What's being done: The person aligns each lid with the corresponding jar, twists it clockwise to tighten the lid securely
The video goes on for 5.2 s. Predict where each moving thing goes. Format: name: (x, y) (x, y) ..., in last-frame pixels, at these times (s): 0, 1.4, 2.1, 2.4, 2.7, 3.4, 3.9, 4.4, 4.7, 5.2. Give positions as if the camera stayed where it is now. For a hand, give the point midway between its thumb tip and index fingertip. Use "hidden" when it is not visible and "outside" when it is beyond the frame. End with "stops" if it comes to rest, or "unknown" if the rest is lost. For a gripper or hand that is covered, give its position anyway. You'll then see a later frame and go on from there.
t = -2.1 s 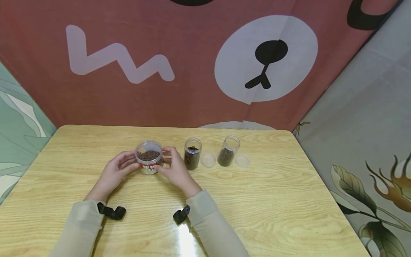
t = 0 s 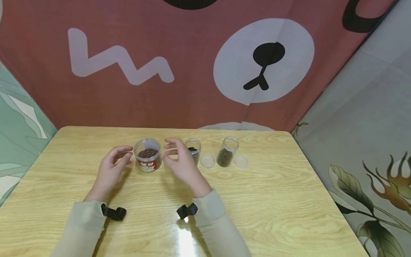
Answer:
narrow clear jar of dark contents: (194, 152) (194, 152) (194, 152) (194, 152) (192, 155) (191, 155) (191, 155) (191, 156) (189, 159) (188, 162)
left hand: (132, 151) (168, 156) (183, 150) (187, 148) (190, 148) (190, 147) (190, 148) (189, 149) (188, 151) (187, 155)
right hand: (165, 147) (208, 137) (202, 152) (202, 156) (202, 156) (204, 159) (203, 158) stops

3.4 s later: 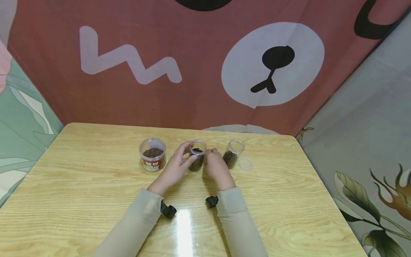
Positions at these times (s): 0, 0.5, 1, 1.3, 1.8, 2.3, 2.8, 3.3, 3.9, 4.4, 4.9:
narrow clear jar of dark contents: (197, 156) (197, 156) (196, 157) (195, 160) (194, 164) (192, 166) (191, 168) (190, 169) (189, 172) stops
small round translucent lid: hidden hidden hidden hidden hidden (208, 160) (208, 157) (209, 152) (208, 152) (205, 150) (203, 150)
left hand: (196, 148) (196, 149) (195, 150) (194, 152) (193, 156) (192, 159) (190, 160) (190, 162) (188, 165) (186, 167) (185, 168)
right hand: (209, 160) (208, 160) (207, 161) (206, 161) (205, 161) (206, 158) (207, 154) (206, 149) (209, 149) (209, 152) (207, 154)

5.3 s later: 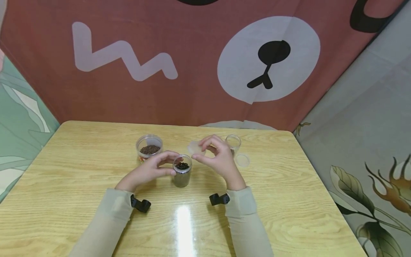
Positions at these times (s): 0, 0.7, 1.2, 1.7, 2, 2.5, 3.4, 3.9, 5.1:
small round translucent lid: (195, 148) (187, 155) (184, 159) (184, 160) stops
right hand: (200, 154) (193, 162) (188, 165) (185, 167) (185, 168) (184, 169) (185, 159) (184, 161) (183, 162)

